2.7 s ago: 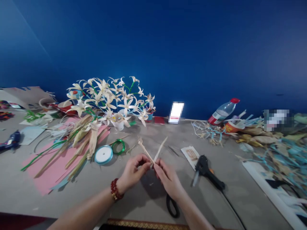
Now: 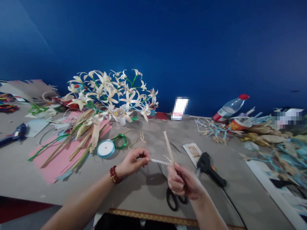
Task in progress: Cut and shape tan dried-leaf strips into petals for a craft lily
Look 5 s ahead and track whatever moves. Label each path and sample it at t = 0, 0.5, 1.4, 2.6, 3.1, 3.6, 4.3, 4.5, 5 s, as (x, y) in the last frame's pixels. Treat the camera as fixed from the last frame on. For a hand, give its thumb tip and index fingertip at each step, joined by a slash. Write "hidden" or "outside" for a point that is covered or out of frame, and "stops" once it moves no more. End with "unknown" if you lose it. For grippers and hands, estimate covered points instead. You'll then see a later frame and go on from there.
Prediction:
tan dried-leaf strip: (161, 162) (170, 159) (157, 165) (156, 164) (163, 151) (155, 163) (161, 146) (166, 149) (156, 165)
thin wooden stick: (172, 157) (154, 161) (156, 162) (153, 161) (220, 159) (154, 161) (211, 156) (165, 150) (154, 163)
left hand: (151, 159)/(148, 161) (152, 161)/(151, 165) (152, 164)/(151, 166) (153, 164)/(151, 167) (149, 154)/(146, 157) (152, 162)/(150, 165) (149, 154)/(147, 157) (149, 156)/(148, 159) (152, 164)/(151, 166)
right hand: (175, 160)/(180, 178) (153, 164)/(154, 176) (159, 163)/(164, 181) (156, 162)/(159, 179) (207, 158)/(200, 176) (154, 164)/(156, 178) (198, 157)/(191, 174) (170, 151)/(166, 160) (156, 164)/(161, 179)

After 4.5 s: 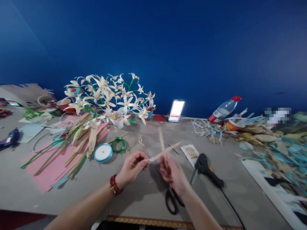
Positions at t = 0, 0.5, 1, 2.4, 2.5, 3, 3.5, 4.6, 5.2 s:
tan dried-leaf strip: (165, 151) (155, 168) (163, 153) (155, 163) (155, 163) (161, 164) (150, 142) (163, 157) (147, 147)
thin wooden stick: (164, 153) (153, 166) (214, 185) (151, 165) (152, 166) (189, 178) (165, 156) stops
left hand: (148, 159)/(146, 162) (151, 167)/(150, 169) (147, 157)/(146, 161) (149, 167)/(149, 171) (149, 167)/(149, 171) (148, 157)/(146, 160) (143, 152)/(141, 154) (154, 169)/(153, 171) (149, 159)/(147, 160)
right hand: (169, 154)/(165, 163) (155, 166)/(160, 183) (199, 174)/(192, 192) (156, 165)/(157, 182) (158, 166)/(161, 183) (191, 170)/(187, 188) (169, 156)/(165, 153) (160, 160)/(161, 166) (150, 170)/(151, 170)

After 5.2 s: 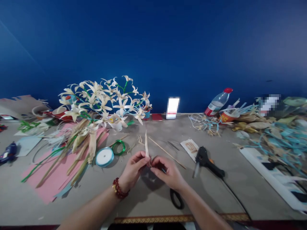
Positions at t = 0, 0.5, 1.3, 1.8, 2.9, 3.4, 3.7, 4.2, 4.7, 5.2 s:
tan dried-leaf strip: (146, 147) (147, 150) (145, 150) (157, 152) (150, 153) (151, 151) (151, 151) (152, 150) (151, 148) (152, 153)
black-handled scissors: (173, 192) (173, 192) (173, 192) (173, 192) (175, 182) (162, 184) (161, 182) (160, 180) (160, 179) (163, 179)
left hand: (149, 158)/(147, 159) (153, 162)/(152, 163) (151, 160)/(149, 162) (157, 166)/(155, 169) (152, 160)/(149, 166) (152, 163)/(150, 166) stops
right hand: (152, 169)/(153, 169) (155, 167)/(157, 172) (158, 170)/(159, 175) (156, 161)/(159, 165) (181, 188)/(183, 187) (161, 189)/(165, 189) (159, 188)/(163, 186) (157, 186)/(165, 188) (159, 184)/(166, 189) (161, 186)/(169, 188)

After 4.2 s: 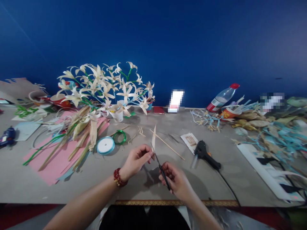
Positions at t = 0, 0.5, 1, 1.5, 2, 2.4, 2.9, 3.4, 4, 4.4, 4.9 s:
tan dried-leaf strip: (154, 141) (153, 139) (154, 144) (155, 145) (154, 154) (154, 158) (151, 145) (142, 141) (139, 139) stops
black-handled scissors: (161, 169) (161, 167) (164, 168) (162, 168) (165, 163) (161, 151) (172, 138) (157, 151) (155, 155) stops
left hand: (153, 153)/(151, 156) (154, 152)/(151, 155) (155, 153)/(151, 157) (155, 155)/(152, 159) (156, 155)/(152, 159) (155, 161)/(153, 165) (149, 146)/(151, 147) (147, 144)/(148, 146) (144, 142)/(144, 144) stops
right hand: (157, 174)/(164, 176) (159, 172)/(165, 177) (161, 174)/(168, 176) (160, 172)/(164, 177) (163, 166)/(168, 172) (154, 159)/(159, 151) (160, 150)/(166, 147) (156, 155)/(159, 154) (154, 159)/(160, 159) (154, 161)/(161, 161) (154, 161)/(161, 162)

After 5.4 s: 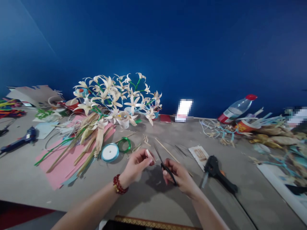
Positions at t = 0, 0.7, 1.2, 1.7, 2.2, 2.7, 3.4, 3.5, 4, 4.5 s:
tan dried-leaf strip: (149, 154) (161, 169) (152, 155) (151, 156) (150, 156) (159, 172) (157, 161) (156, 161) (147, 151) (146, 150)
black-handled scissors: (163, 165) (171, 158) (159, 169) (157, 169) (158, 169) (166, 162) (173, 160) (172, 160) (158, 169) (157, 169)
left hand: (153, 158)/(151, 162) (162, 169)/(159, 174) (152, 156)/(151, 162) (152, 156)/(150, 162) (151, 156)/(149, 162) (160, 176)/(156, 179) (160, 165)/(157, 169) (159, 164)/(156, 167) (150, 153)/(148, 156) (150, 153)/(148, 156)
right hand: (162, 171)/(167, 172) (161, 164)/(166, 162) (158, 175)/(162, 176) (156, 174)/(161, 176) (156, 173)/(164, 177) (158, 173)/(163, 165) (161, 167)/(166, 164) (161, 167)/(166, 164) (155, 175)/(161, 174) (155, 174)/(161, 176)

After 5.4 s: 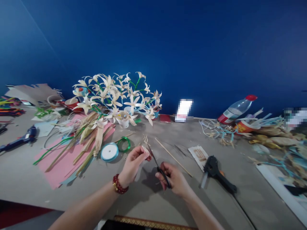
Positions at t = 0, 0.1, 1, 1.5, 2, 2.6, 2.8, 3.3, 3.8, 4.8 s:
tan dried-leaf strip: (144, 149) (146, 151) (149, 155) (149, 155) (148, 153) (148, 154) (149, 154) (159, 169) (160, 170) (162, 170)
black-handled scissors: (158, 168) (161, 165) (160, 170) (160, 171) (160, 171) (160, 171) (160, 171) (168, 160) (172, 158) (172, 159)
left hand: (149, 153)/(147, 156) (151, 155)/(149, 159) (154, 159)/(149, 164) (153, 159)/(149, 164) (153, 159)/(149, 164) (154, 160)/(150, 165) (154, 160)/(150, 165) (159, 177)/(158, 181) (158, 171)/(155, 174) (163, 174)/(158, 176)
right hand: (154, 172)/(164, 175) (157, 170)/(164, 172) (159, 177)/(164, 176) (156, 177)/(165, 177) (156, 178)/(166, 177) (155, 178)/(166, 177) (155, 178)/(166, 178) (159, 170)/(164, 164) (162, 168)/(166, 163) (162, 170)/(166, 163)

